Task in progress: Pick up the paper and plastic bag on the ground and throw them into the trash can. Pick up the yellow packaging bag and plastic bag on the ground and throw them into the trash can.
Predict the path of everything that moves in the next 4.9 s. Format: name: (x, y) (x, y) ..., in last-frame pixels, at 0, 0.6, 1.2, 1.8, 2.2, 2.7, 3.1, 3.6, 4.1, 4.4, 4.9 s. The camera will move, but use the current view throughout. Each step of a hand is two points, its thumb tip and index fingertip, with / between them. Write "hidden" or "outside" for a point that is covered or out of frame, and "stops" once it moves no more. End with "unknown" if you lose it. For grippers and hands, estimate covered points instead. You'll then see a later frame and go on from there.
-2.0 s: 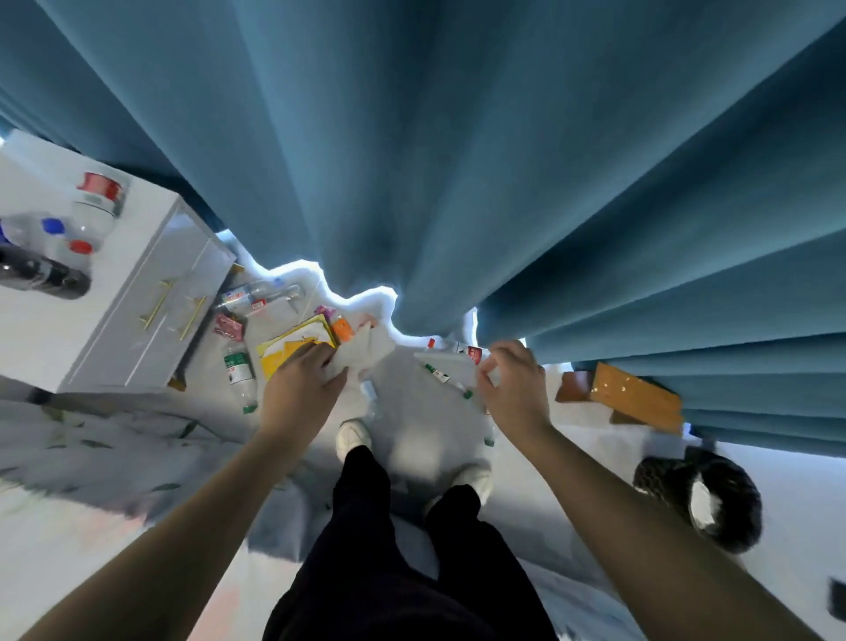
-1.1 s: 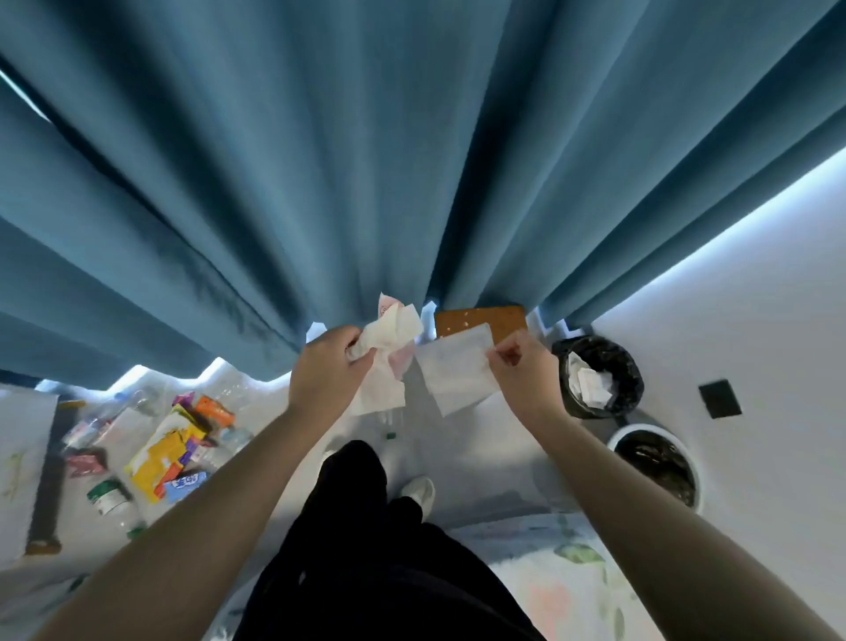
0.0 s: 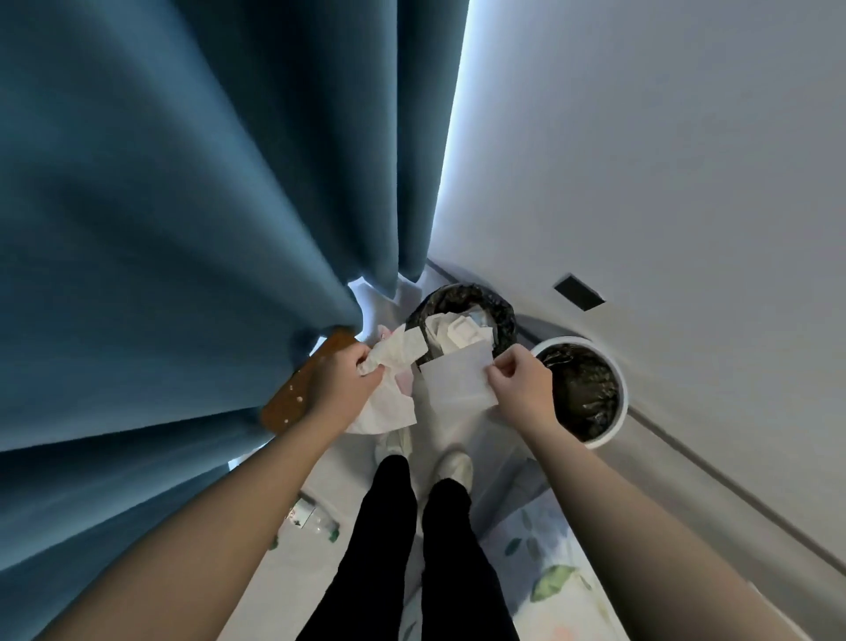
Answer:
crumpled white paper with pink wrapper: (389, 378) (462, 329) (440, 326) (439, 316) (444, 326) stops
flat translucent plastic bag: (457, 379) (492, 337) (468, 330) stops
left hand: (383, 365)/(371, 374) (455, 323)/(453, 325) (443, 349)/(441, 328) (458, 347)/(455, 324) (457, 350)/(455, 325) (429, 370)/(410, 326) (311, 562)/(255, 519) outside outside outside outside
right hand: (493, 367)/(495, 370) (508, 328)/(510, 329) (490, 323)/(491, 315) (457, 347)/(459, 327) (463, 350)/(467, 326) (454, 383)/(456, 342) (359, 510)/(335, 436) outside outside outside outside

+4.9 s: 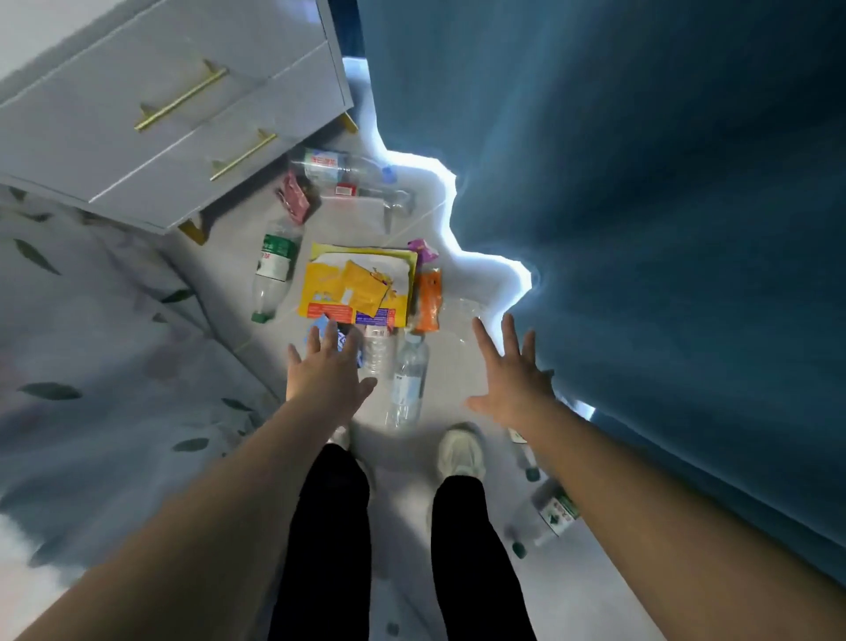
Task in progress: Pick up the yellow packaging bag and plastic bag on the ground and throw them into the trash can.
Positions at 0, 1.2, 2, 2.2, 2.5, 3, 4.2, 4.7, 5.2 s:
small yellow packaging bag: (361, 288) (360, 300) (319, 431) hidden hidden hidden outside outside outside
crumpled clear plastic bag: (461, 317) (452, 325) outside hidden hidden hidden outside outside outside
left hand: (376, 372)/(354, 320) (352, 319)/(355, 286) (288, 556)/(296, 308) unknown
right hand: (470, 398)/(477, 317) (466, 331)/(460, 318) unknown

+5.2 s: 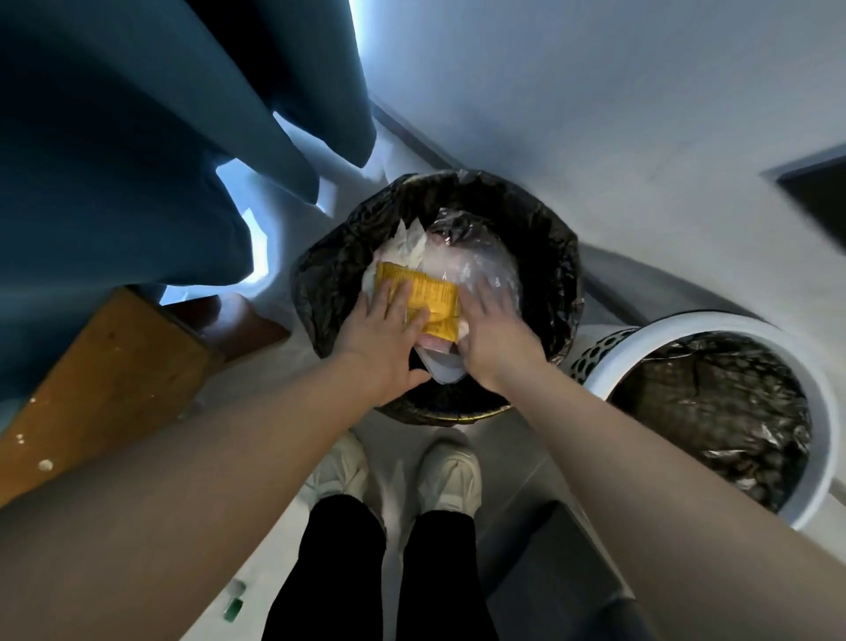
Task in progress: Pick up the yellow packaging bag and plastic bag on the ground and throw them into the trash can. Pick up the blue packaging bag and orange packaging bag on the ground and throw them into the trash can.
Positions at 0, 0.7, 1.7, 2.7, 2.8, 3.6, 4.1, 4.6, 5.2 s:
left hand: (433, 363)/(430, 295) (411, 389)/(398, 275) unknown
right hand: (456, 328)/(464, 275) (457, 374)/(457, 280) unknown

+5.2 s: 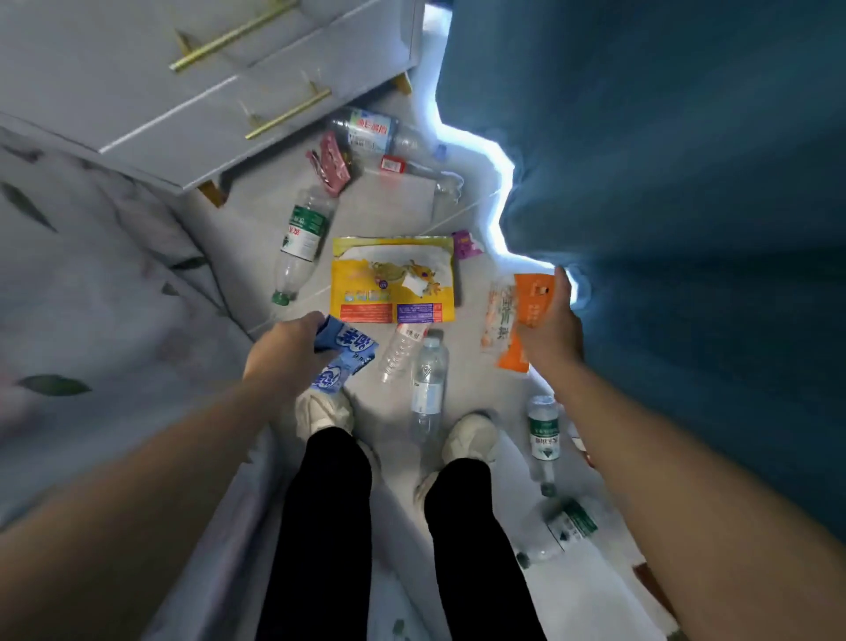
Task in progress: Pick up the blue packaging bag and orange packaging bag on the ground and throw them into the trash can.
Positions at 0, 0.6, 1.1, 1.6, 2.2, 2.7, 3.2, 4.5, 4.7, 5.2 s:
blue packaging bag: (342, 354) hidden hidden hidden hidden hidden outside outside outside outside
orange packaging bag: (518, 320) hidden hidden hidden hidden hidden outside outside outside outside

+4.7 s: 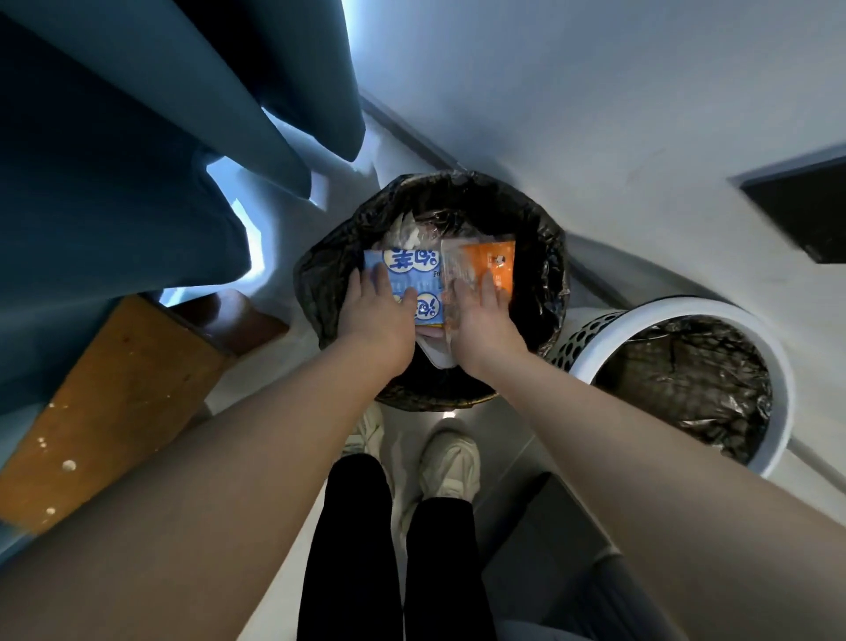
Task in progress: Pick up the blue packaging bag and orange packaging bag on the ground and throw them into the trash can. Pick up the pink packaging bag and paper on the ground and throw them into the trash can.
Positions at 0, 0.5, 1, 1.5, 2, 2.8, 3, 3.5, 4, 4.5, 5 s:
left hand: (401, 330)/(407, 277) (386, 357)/(414, 291) unknown
right hand: (442, 332)/(460, 271) (485, 353)/(482, 278) unknown

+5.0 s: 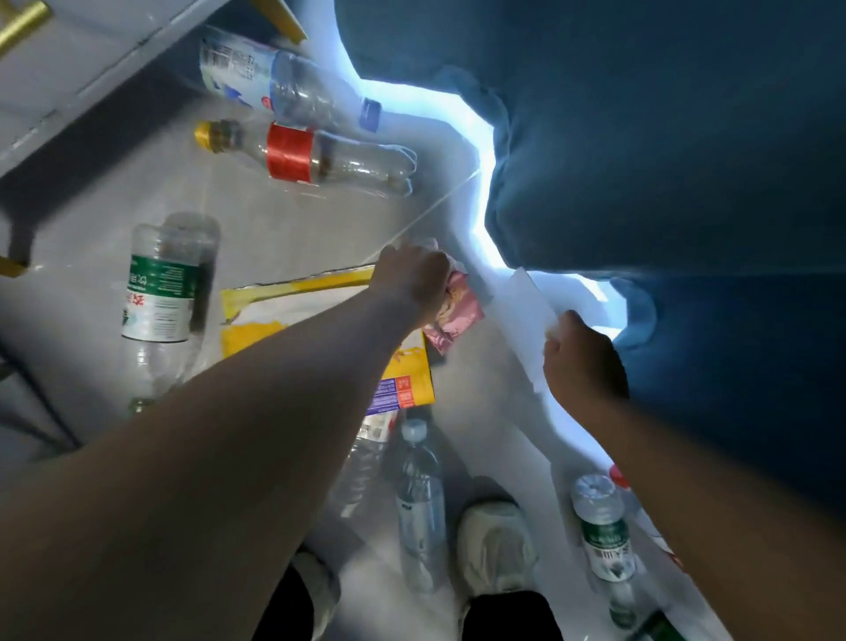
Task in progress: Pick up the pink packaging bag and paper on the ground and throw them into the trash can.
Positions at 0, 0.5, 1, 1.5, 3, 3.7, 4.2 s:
pink packaging bag: (452, 312) (481, 295) (386, 499) hidden hidden outside outside
translucent white paper sheet: (531, 324) (570, 332) (620, 463) hidden hidden outside outside
left hand: (446, 276)/(455, 263) (476, 274)/(473, 261) (337, 451)/(327, 463) unknown
right hand: (560, 336)/(558, 337) (569, 348)/(574, 354) (670, 503)/(695, 530) unknown

